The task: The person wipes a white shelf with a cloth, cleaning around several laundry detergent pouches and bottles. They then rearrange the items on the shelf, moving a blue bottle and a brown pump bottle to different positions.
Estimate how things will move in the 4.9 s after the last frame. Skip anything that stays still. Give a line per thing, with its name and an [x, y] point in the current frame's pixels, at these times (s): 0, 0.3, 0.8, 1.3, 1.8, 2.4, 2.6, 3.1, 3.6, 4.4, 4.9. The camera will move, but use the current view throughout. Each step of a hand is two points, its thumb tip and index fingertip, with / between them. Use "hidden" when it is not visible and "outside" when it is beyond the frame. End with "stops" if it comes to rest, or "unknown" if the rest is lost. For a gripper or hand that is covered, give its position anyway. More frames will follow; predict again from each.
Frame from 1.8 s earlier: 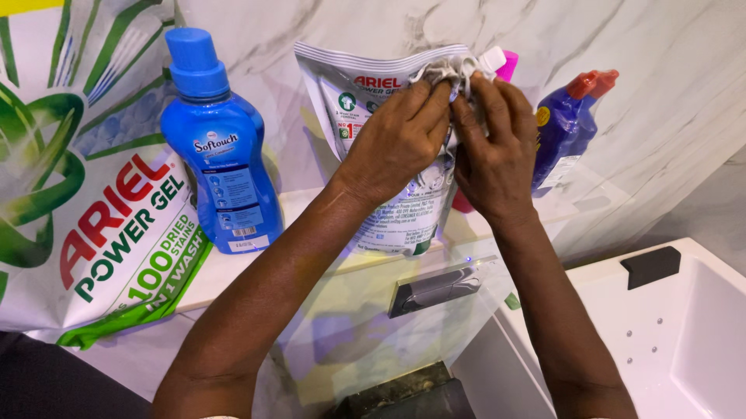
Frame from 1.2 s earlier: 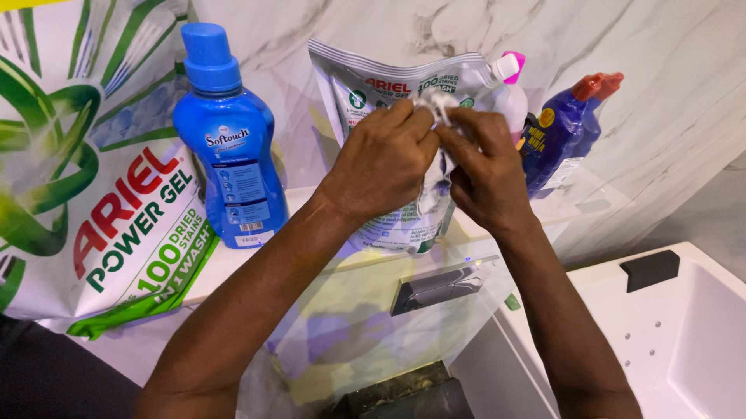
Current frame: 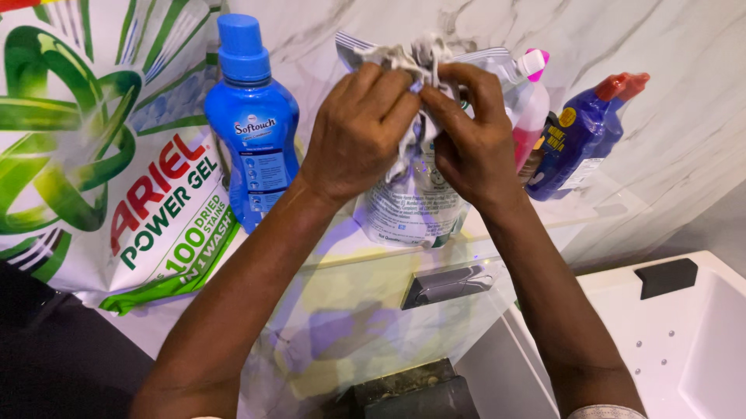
crumpled white patterned cloth: [413, 81] [393, 88] [395, 142] [371, 116] [415, 145] [484, 85] [479, 95] [469, 164] [528, 78] [491, 153] [438, 181]
left hand: [404, 110]/[406, 99] [385, 94]/[387, 86] [377, 144]/[391, 131] [353, 106]/[368, 86] [396, 145]/[412, 133] [463, 114]/[471, 98] [459, 124]/[471, 101] [443, 170]/[462, 155] [504, 111]/[522, 88] [460, 171]/[483, 159] [420, 165]/[435, 163]
right hand: [450, 125]/[424, 88] [414, 117]/[399, 71] [421, 148]/[396, 117] [398, 124]/[374, 83] [441, 159]/[419, 128] [489, 119]/[483, 94] [487, 133]/[477, 103] [493, 179]/[471, 149] [534, 123]/[527, 90] [495, 193]/[485, 155] [464, 192]/[446, 159]

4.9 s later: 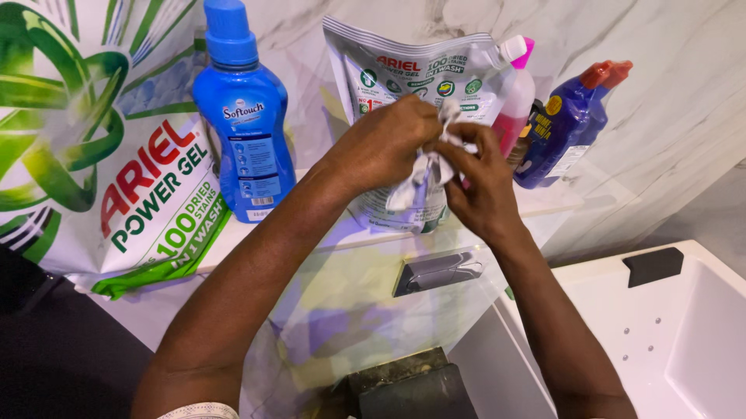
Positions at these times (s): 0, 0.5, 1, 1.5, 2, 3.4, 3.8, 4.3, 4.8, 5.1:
crumpled white patterned cloth: [427, 166] [411, 154] [394, 171] [365, 133] [373, 177] [358, 169] [366, 143] [386, 173] [398, 183] [412, 207]
left hand: [409, 151]/[423, 149] [399, 144]/[412, 133] [369, 164]/[389, 157] [343, 139]/[356, 130] [352, 183]/[362, 177] [339, 183]/[353, 170] [334, 151]/[352, 128] [375, 210]/[380, 166] [382, 220]/[395, 201] [397, 210]/[395, 183]
right hand: [452, 177]/[434, 144] [437, 165]/[414, 132] [430, 179]/[401, 152] [393, 159]/[364, 120] [396, 192]/[374, 169] [375, 183]/[351, 149] [387, 157]/[369, 135] [411, 190]/[393, 157] [425, 223]/[406, 199] [426, 228]/[426, 184]

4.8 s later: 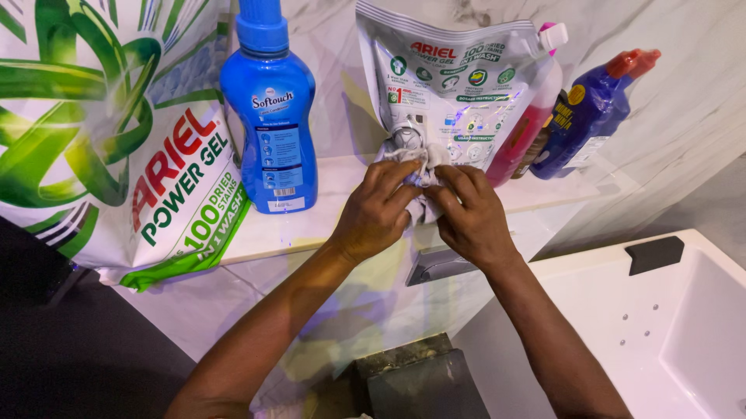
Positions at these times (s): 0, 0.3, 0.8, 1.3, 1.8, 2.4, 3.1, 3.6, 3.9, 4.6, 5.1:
crumpled white patterned cloth: [420, 169] [436, 194] [502, 133] [480, 170] [485, 189] [500, 166] [492, 191] [483, 168] [470, 189] [440, 153] [423, 180]
left hand: [402, 206]/[416, 188] [419, 197]/[418, 169] [462, 168]/[493, 112] [463, 168]/[494, 134] [466, 196]/[488, 181] [484, 163]/[502, 142] [470, 194]/[472, 190] [461, 177]/[478, 146] [445, 192]/[469, 166] [419, 175]/[431, 154] [399, 188]/[420, 166]
right hand: [444, 210]/[428, 185] [449, 215]/[452, 170] [492, 153]/[503, 133] [481, 186]/[482, 143] [473, 200]/[486, 183] [491, 176]/[503, 151] [489, 207]/[489, 182] [480, 184]/[486, 146] [480, 209]/[471, 168] [457, 189]/[445, 153] [443, 193]/[427, 160]

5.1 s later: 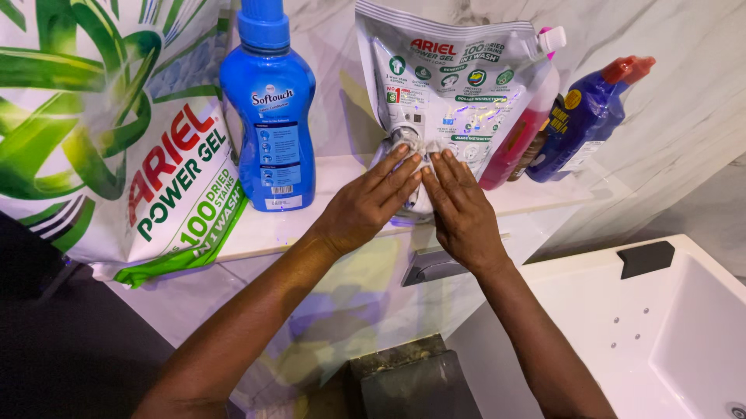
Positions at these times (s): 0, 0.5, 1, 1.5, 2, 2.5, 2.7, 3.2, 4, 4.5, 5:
crumpled white patterned cloth: [420, 186] [407, 207] [384, 165] [378, 189] [393, 162] [410, 184] [407, 182] [417, 197] [419, 200] [461, 144] [452, 140]
left hand: [396, 194]/[418, 173] [387, 218]/[397, 206] [366, 186]/[378, 167] [367, 208]/[372, 197] [373, 183]/[385, 172] [389, 193]/[400, 174] [389, 196]/[401, 174] [399, 204]/[407, 184] [398, 214]/[409, 197] [434, 170]/[453, 154] [428, 173]/[445, 148]
right hand: [440, 200]/[425, 166] [436, 226]/[413, 204] [397, 186]/[385, 162] [394, 209]/[382, 186] [420, 182]/[398, 158] [444, 192]/[413, 155] [447, 196]/[413, 160] [449, 195]/[420, 168] [448, 212]/[430, 189] [482, 181]/[474, 144] [464, 192]/[456, 149]

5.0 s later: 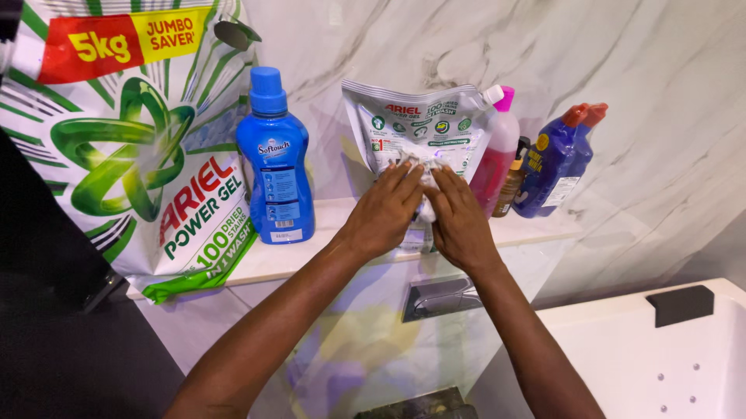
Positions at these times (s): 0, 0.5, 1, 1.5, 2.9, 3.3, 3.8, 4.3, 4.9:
crumpled white patterned cloth: [424, 180] [439, 217] [462, 194] [452, 214] [444, 193] [423, 195] [403, 218] [394, 208] [405, 237]
left hand: [408, 206]/[420, 187] [423, 236]/[432, 222] [434, 209]/[456, 184] [436, 232]/[449, 219] [424, 199]/[430, 190] [400, 216]/[414, 201] [390, 233]/[397, 221] [378, 229]/[389, 197] [393, 251]/[402, 235]
right hand: [440, 220]/[427, 186] [452, 244]/[441, 221] [471, 220]/[464, 183] [457, 246]/[452, 217] [449, 216]/[452, 192] [435, 230]/[425, 200] [422, 239]/[411, 220] [412, 226]/[392, 201] [427, 258]/[408, 238]

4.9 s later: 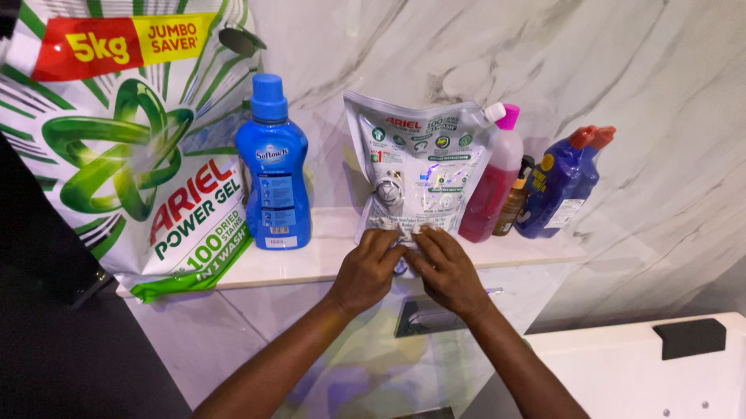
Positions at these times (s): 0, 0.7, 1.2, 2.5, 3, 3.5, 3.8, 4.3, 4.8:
crumpled white patterned cloth: [404, 248] [439, 199] [436, 226] [395, 239] [438, 209] [436, 217] [431, 237] [461, 189] [461, 208]
left hand: [391, 261]/[402, 246] [422, 220]/[440, 186] [418, 250]/[440, 223] [386, 256]/[393, 240] [426, 230]/[433, 219] [425, 235]/[437, 211] [414, 259]/[428, 238] [444, 217]/[459, 195] [450, 227]/[469, 206]
right hand: [427, 271]/[408, 249] [450, 232]/[442, 195] [441, 262]/[439, 231] [422, 262]/[401, 243] [460, 230]/[448, 206] [449, 249]/[442, 213] [449, 260]/[436, 239] [477, 223]/[472, 198] [467, 241]/[471, 212]

